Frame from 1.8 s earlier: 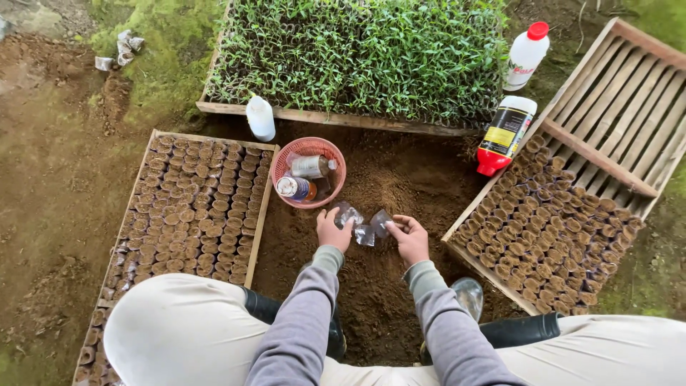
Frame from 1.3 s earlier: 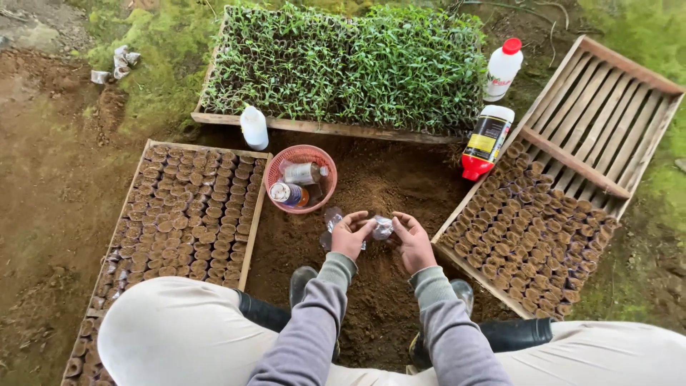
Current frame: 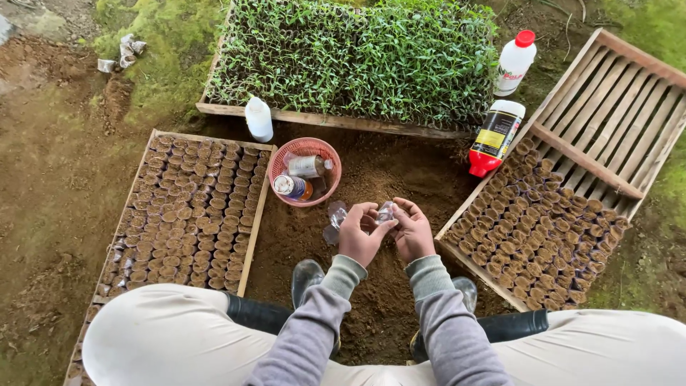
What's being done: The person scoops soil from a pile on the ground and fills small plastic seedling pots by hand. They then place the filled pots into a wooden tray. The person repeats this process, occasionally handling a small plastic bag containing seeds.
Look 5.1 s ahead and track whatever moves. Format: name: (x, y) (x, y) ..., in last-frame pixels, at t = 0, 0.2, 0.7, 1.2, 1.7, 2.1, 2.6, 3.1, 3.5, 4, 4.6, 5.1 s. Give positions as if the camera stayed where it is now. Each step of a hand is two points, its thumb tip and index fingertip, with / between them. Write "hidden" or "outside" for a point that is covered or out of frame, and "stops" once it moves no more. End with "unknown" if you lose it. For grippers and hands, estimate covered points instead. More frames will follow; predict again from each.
small clear plastic seedling bag: (386, 213) (388, 213) (390, 217) (392, 215) (391, 216) (385, 216) (379, 220) (365, 208) (362, 215) (372, 214) stops
left hand: (392, 221)/(375, 204) (396, 229)/(382, 208) (398, 239)/(389, 218) (395, 241)/(391, 217) (394, 242)/(392, 218) (392, 252)/(392, 222) (389, 254)/(386, 228) (370, 236)/(370, 214) (356, 241)/(362, 221) (370, 226)/(373, 220) (377, 220)/(380, 214) (373, 231)/(376, 220)
right hand: (395, 205)/(395, 199) (397, 203)/(398, 198) (395, 204)/(397, 200) (397, 204)/(399, 202) (394, 205)/(396, 202) (390, 207)/(392, 204) (386, 212)/(387, 211) (376, 211)/(378, 199) (372, 220)/(369, 211) (376, 206)/(378, 197) (390, 210)/(379, 202) (393, 211)/(386, 204)

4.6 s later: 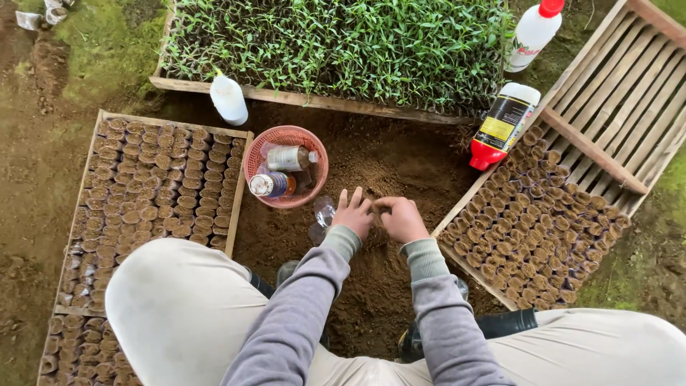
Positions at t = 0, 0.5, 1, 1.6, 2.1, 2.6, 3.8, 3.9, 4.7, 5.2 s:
left hand: (369, 221)/(373, 213) (366, 231)/(368, 218) (360, 239)/(364, 220) (368, 220)/(370, 218) (367, 223)/(370, 216) (364, 227)/(364, 221) (363, 227)/(364, 220) (362, 226)/(364, 219) (362, 221)/(361, 217) (357, 226)/(359, 217)
right hand: (384, 213)/(373, 204) (388, 212)/(380, 203) (374, 225)/(372, 212) (377, 215)/(372, 202) (381, 221)/(370, 211) (375, 229)/(364, 213) (371, 213)/(366, 202) (369, 214)/(363, 201) (380, 220)/(365, 205) (372, 214)/(374, 202)

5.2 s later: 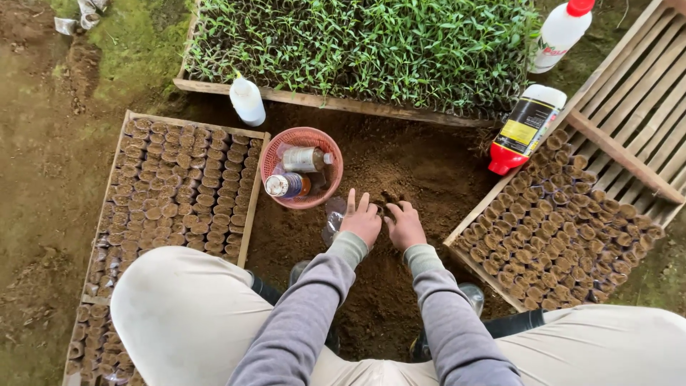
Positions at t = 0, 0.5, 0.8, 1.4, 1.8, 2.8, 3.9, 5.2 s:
small clear plastic seedling bag: (379, 217) (380, 218) (379, 215) (378, 217) (375, 218) (368, 229) (367, 232) (355, 213)
left hand: (370, 229)/(372, 221) (371, 226)/(372, 222) (379, 225)/(375, 222) (376, 228)/(372, 219) (368, 231)/(371, 221) (362, 202)/(381, 210) (363, 206)/(376, 215) (346, 196)/(370, 202)
right hand: (386, 218)/(388, 205) (389, 222)/(389, 216) (382, 217)/(378, 205) (388, 222)/(380, 212) (374, 223)/(373, 212) (368, 239)/(368, 228) (360, 246)/(364, 232) (400, 216)/(408, 203)

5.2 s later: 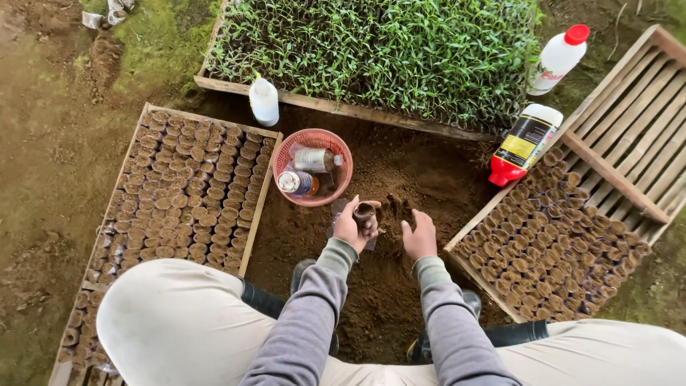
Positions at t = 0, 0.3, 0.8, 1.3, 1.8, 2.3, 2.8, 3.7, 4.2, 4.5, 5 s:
small clear plastic seedling bag: (364, 213) (366, 210) (371, 209) (390, 222) (391, 232) (389, 230) (393, 232) (391, 230) (389, 228) stops
left hand: (358, 196)/(380, 203) (359, 192)/(380, 199) (363, 188)/(387, 199) (384, 201)/(403, 218) (387, 207)/(396, 232) (385, 206)/(397, 224) (391, 203)/(403, 224) (383, 199)/(404, 208) (383, 198)/(405, 207) (380, 197)/(401, 207) (380, 195)/(397, 210)
right hand: (404, 221)/(413, 209) (401, 210)/(414, 205) (422, 193)/(409, 202) (450, 185)/(423, 209) (453, 193)/(423, 222) (441, 193)/(405, 211) (386, 225)/(395, 204) (385, 236)/(393, 227) (382, 238)/(385, 226) (388, 234)/(389, 222) (385, 236)/(387, 216)

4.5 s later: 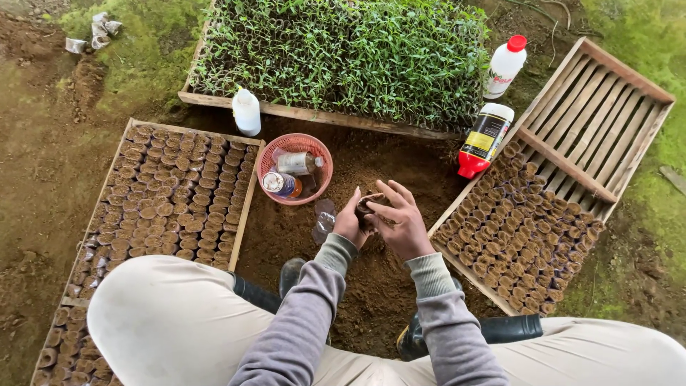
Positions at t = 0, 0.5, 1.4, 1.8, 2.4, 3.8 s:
small clear plastic seedling bag: (366, 212) (363, 212) (348, 200) (357, 207) (376, 222) (366, 220)
left hand: (358, 188)/(378, 197) (357, 186)/(373, 198) (340, 180)/(365, 185) (349, 186)/(362, 205) (375, 202)/(384, 220) (366, 197)/(374, 208)
right hand: (366, 215)/(366, 204) (363, 216)/(363, 199) (366, 221)/(372, 212) (397, 189)/(388, 196) (420, 175)/(400, 208) (362, 212)/(373, 184)

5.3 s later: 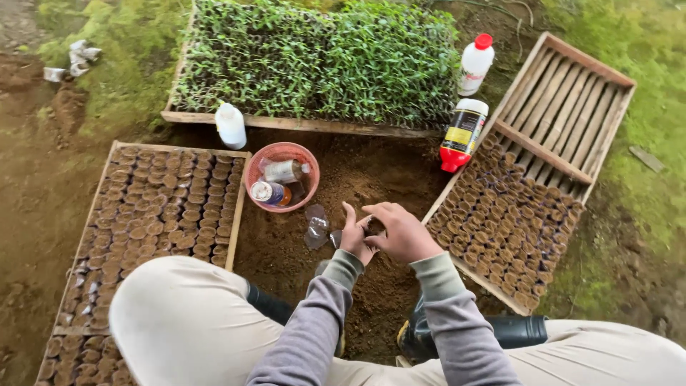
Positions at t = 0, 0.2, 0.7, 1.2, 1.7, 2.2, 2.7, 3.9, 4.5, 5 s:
small clear plastic seedling bag: (373, 226) (374, 230) (386, 234) (470, 205) (519, 164) (513, 127) (505, 124) (504, 125) (502, 123) hidden
left hand: (345, 202)/(386, 215) (349, 200)/(386, 219) (365, 205)/(394, 226) (428, 258)/(413, 255) (428, 278)/(404, 234) (408, 238)/(413, 223) (409, 237)/(412, 224) (408, 240)/(413, 224) (407, 244)/(412, 226) (407, 266)/(418, 217)
right hand: (364, 241)/(364, 208) (374, 241)/(372, 224) (388, 238)/(388, 230) (465, 204)/(468, 203) (512, 161)/(517, 163) (508, 124)/(513, 126) (500, 118)/(498, 125) (496, 120)/(497, 122) (505, 117)/(507, 118) (474, 135)/(483, 128)

